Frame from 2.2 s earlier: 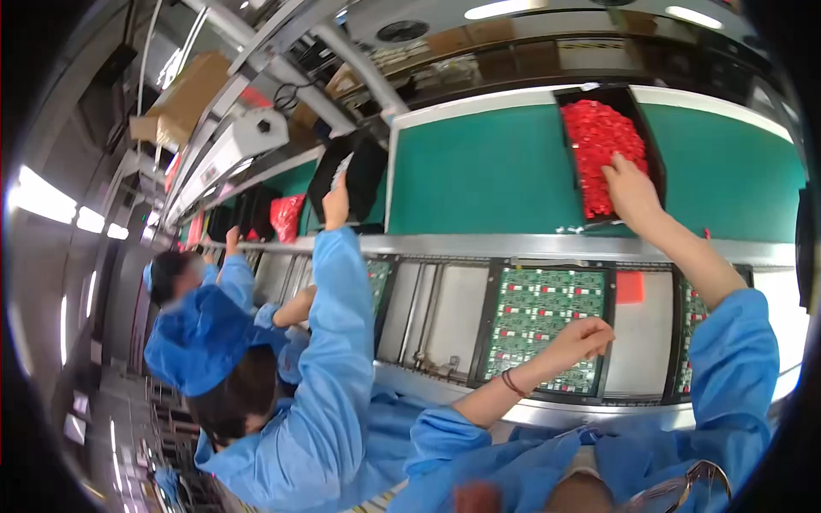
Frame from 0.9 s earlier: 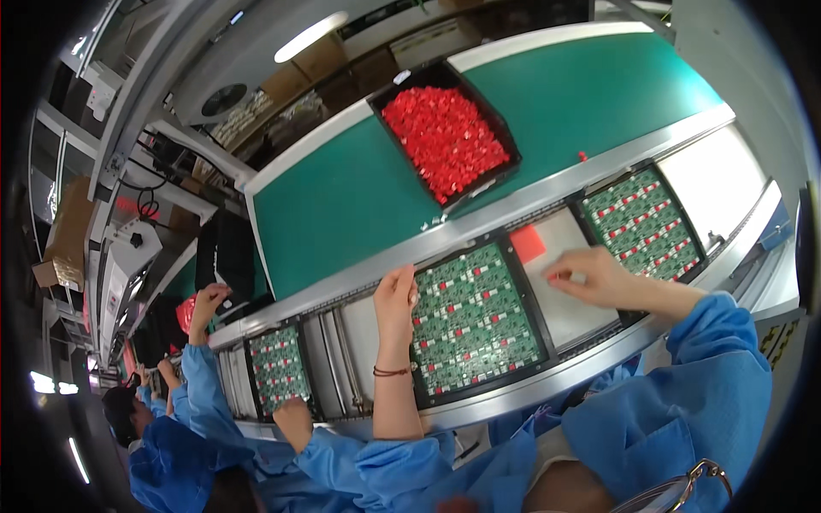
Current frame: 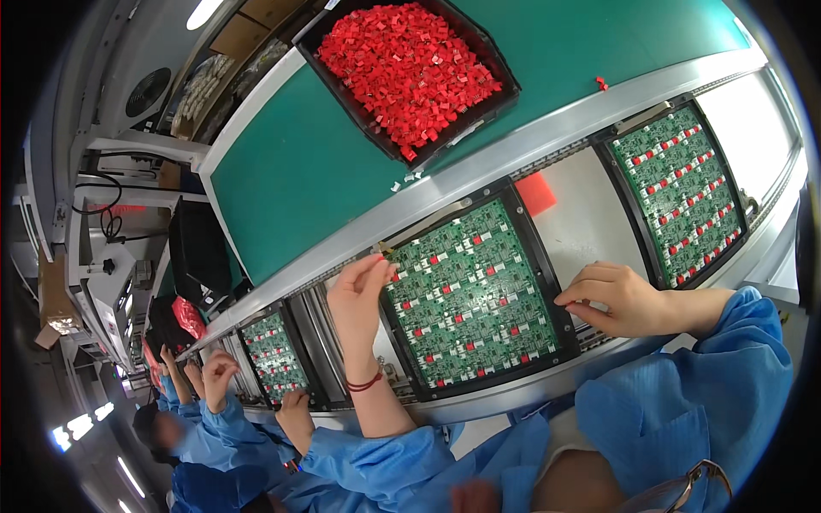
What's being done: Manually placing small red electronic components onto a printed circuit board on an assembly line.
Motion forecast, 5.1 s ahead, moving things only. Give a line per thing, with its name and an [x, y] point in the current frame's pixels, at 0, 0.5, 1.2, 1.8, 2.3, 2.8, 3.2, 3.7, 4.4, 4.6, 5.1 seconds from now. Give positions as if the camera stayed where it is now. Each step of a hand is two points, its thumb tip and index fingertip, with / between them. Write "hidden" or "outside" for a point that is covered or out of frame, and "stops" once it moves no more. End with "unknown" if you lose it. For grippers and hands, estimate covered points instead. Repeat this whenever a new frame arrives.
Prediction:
small red connector: [559, 303] hidden hidden hidden [489, 233] [482, 216] [483, 226] [492, 223] [495, 224] [494, 226] [489, 230]
small red connector: [386, 259] [409, 269] [417, 268] [408, 289] [407, 272] [404, 270] [406, 287] [420, 281] [410, 278] [407, 277] [399, 275]
left hand: [379, 267]/[378, 256] [413, 275]/[406, 268] [413, 276]/[407, 266] [410, 295]/[404, 287] [407, 278]/[404, 267] [403, 278]/[399, 269] [410, 289]/[406, 283] [415, 293]/[416, 286] [425, 287]/[423, 275] [427, 288]/[426, 280] [383, 290]/[385, 284]
right hand: [573, 312]/[565, 304] [569, 311]/[559, 303] [563, 316]/[550, 307] [556, 304]/[543, 299] [517, 233]/[500, 229] [495, 218]/[487, 206] [492, 232]/[491, 220] [509, 226]/[502, 219] [507, 224]/[488, 201] [507, 227]/[489, 207] [529, 204]/[552, 198]

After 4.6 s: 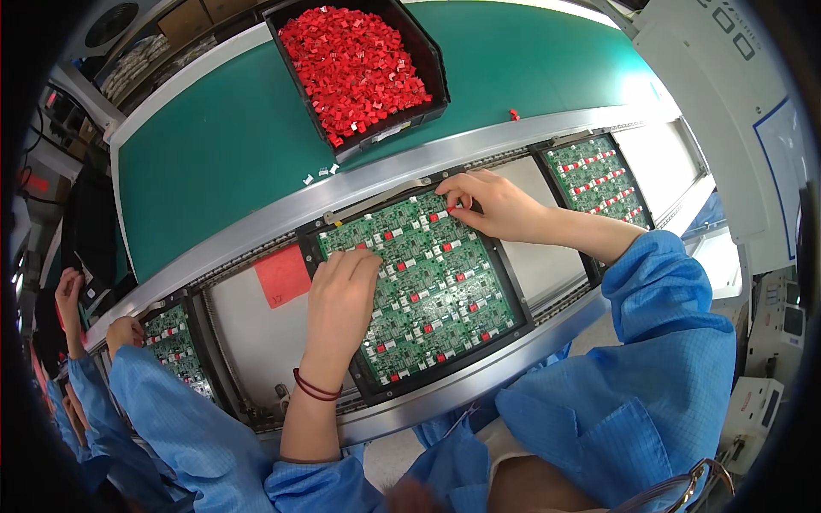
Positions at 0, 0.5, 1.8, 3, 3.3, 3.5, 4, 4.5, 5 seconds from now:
small red connector: hidden hidden hidden [419, 133] [444, 227] [470, 233] hidden hidden hidden
left hand: [374, 274]/[373, 265] [334, 268]/[338, 260] [382, 231]/[386, 213] [369, 230]/[373, 217] [369, 236]/[372, 227] [364, 235]/[366, 224] [378, 106]/[384, 89] [370, 94]/[365, 84] [367, 90]/[367, 79]
right hand: [456, 215]/[443, 194] [479, 195]/[494, 195] [413, 89]/[402, 75] [427, 140]/[424, 131] [446, 242]/[444, 232] [471, 246]/[467, 235] [497, 278]/[486, 271] [495, 282]/[483, 276] [489, 279]/[477, 274]

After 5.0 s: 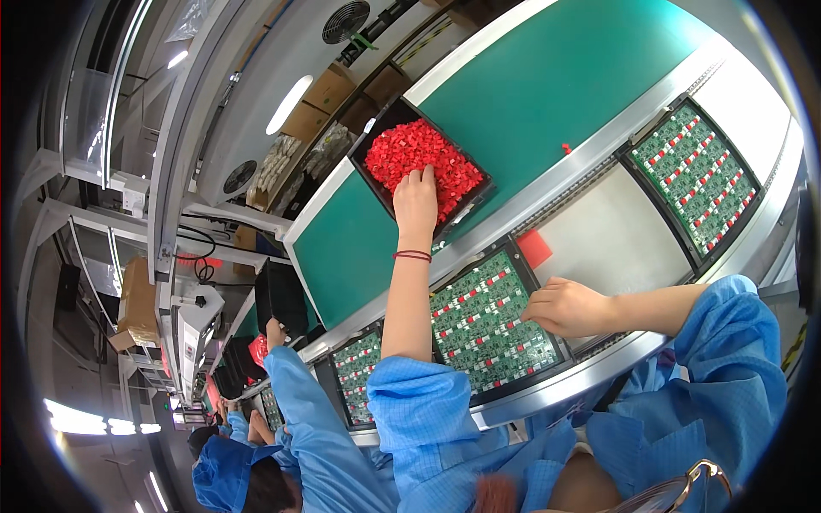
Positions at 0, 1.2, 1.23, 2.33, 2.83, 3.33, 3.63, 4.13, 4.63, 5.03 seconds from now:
small red connector: hidden [513, 283] [510, 286] [470, 286] stops
small red connector: hidden [433, 309] [431, 316] [442, 309] [446, 314] [501, 338] [501, 341] [489, 333] [503, 294] [497, 289]
small red connector: hidden hidden hidden hidden hidden hidden hidden hidden [427, 310] [445, 312]
left hand: [430, 180]/[427, 170] [418, 309]/[429, 313] [420, 310]/[431, 314] [434, 312]/[441, 297] [439, 317]/[448, 307] [498, 340]/[508, 342] [494, 340]/[505, 340] [483, 336]/[491, 330] [426, 315]/[432, 302] [450, 318]/[448, 311]
right hand: [539, 323]/[526, 320] [526, 290]/[518, 284] [527, 289]/[518, 283] [523, 296]/[503, 278] [525, 297]/[503, 283] [503, 352]/[492, 337] [501, 348]/[495, 337] [495, 338]/[490, 330] [507, 301]/[498, 295] [501, 299]/[493, 289]

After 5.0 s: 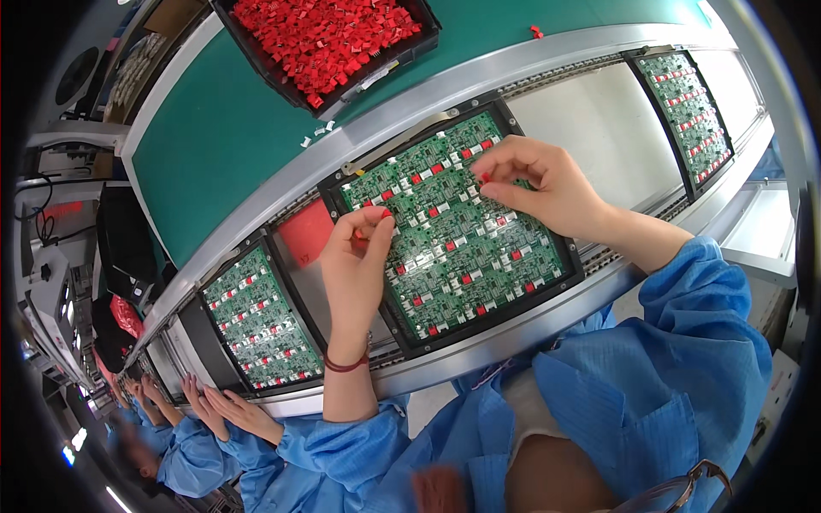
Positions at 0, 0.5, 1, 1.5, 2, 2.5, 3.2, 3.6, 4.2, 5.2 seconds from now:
small red connector: [484, 177] [469, 177] [458, 184] [455, 200] [370, 208] stops
small red connector: [386, 214] [405, 223] stops
small red connector: hidden hidden hidden hidden [381, 242] [371, 236] hidden hidden hidden [342, 252]
left hand: [389, 224]/[384, 213] [402, 235]/[397, 226] [403, 235]/[398, 225] [381, 252]/[374, 227] [366, 256]/[381, 245] [353, 247]/[369, 232] [371, 215]/[388, 223] [364, 218]/[369, 215] [376, 213]/[378, 201] [342, 256]/[332, 241]
right hand: [490, 193]/[476, 176] [479, 189]/[468, 176] [467, 192]/[455, 182] [462, 204]/[436, 185] [471, 213]/[442, 191] [496, 162]/[491, 134] [508, 114]/[536, 116] [491, 143]/[486, 121] [495, 151]/[473, 136] [450, 21]/[442, 9]

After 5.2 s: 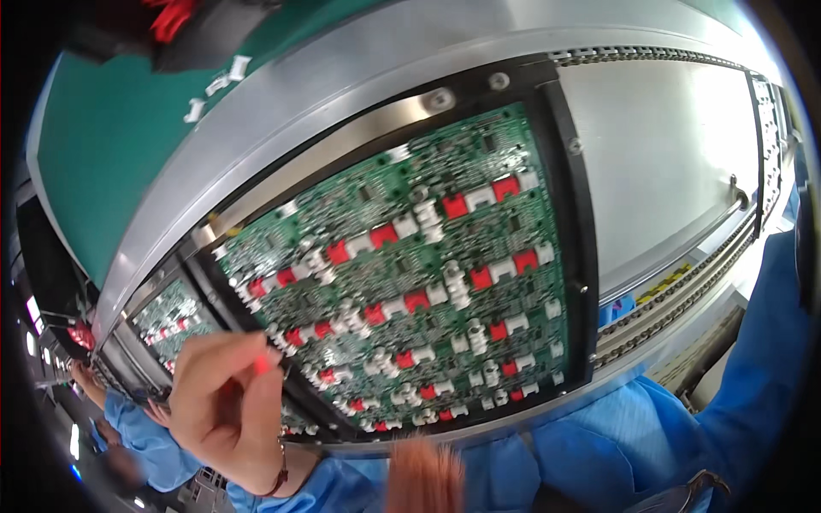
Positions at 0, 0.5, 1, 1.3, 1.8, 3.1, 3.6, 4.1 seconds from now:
small red connector: [262, 364] [271, 356] [233, 336] [213, 325] [234, 338] [263, 359] hidden hidden
small red connector: hidden hidden hidden hidden [468, 405] [469, 347] hidden hidden
left hand: [264, 371]/[238, 343] [266, 364]/[251, 343] [248, 326]/[254, 312] [217, 335]/[214, 311] [236, 356]/[229, 332] [259, 374]/[245, 361] [485, 422]/[443, 380] [446, 409]/[437, 380]

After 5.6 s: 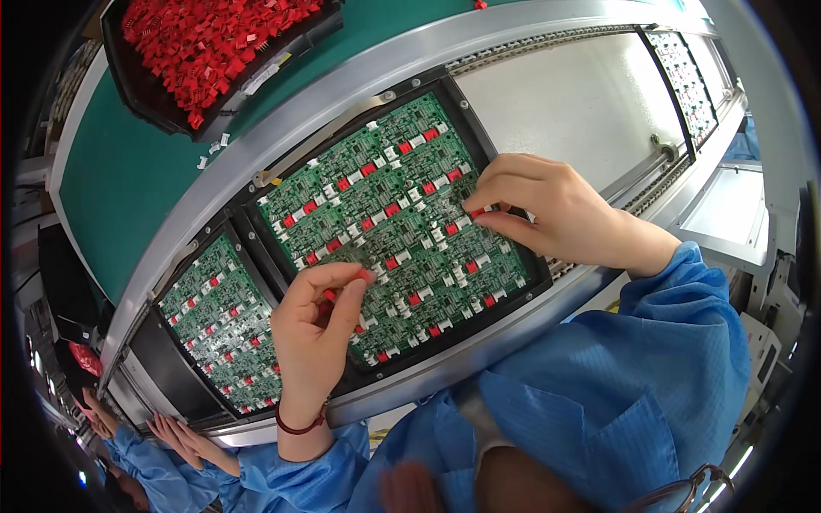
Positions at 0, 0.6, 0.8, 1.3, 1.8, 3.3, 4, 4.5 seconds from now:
small red connector: [366, 274] [363, 272] [358, 269] [362, 279] [407, 259] hidden hidden [309, 254]
left hand: [357, 288]/[354, 266] [353, 284]/[353, 266] [349, 283]/[346, 264] [354, 290]/[351, 274] [395, 272]/[394, 260] [256, 295]/[255, 265] [304, 234]/[317, 215] [290, 247]/[309, 239]
right hand: [488, 221]/[475, 207] [487, 219]/[480, 210] [491, 220]/[481, 209] [487, 221]/[479, 210] [493, 237]/[484, 227] [485, 164]/[526, 176] [531, 189]/[495, 157] [521, 172]/[506, 148]

